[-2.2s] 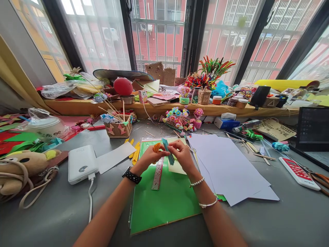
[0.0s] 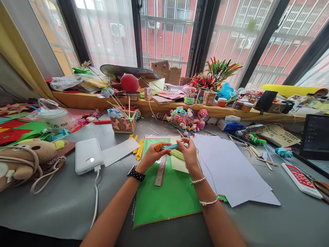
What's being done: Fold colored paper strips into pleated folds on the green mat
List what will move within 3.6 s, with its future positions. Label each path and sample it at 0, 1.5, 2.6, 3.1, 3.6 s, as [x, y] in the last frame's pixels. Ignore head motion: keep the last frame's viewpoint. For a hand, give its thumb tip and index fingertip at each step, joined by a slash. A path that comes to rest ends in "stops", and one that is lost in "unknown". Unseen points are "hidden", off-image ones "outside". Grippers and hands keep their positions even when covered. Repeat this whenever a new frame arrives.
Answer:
left hand: [171, 150]/[171, 144] [162, 145]/[166, 145] [169, 146]/[168, 148] [167, 144]/[165, 146] [161, 135]/[161, 142]
right hand: [178, 141]/[181, 140] [174, 149]/[171, 144] [169, 152]/[165, 145] [167, 153]/[164, 149] [170, 146]/[168, 146]

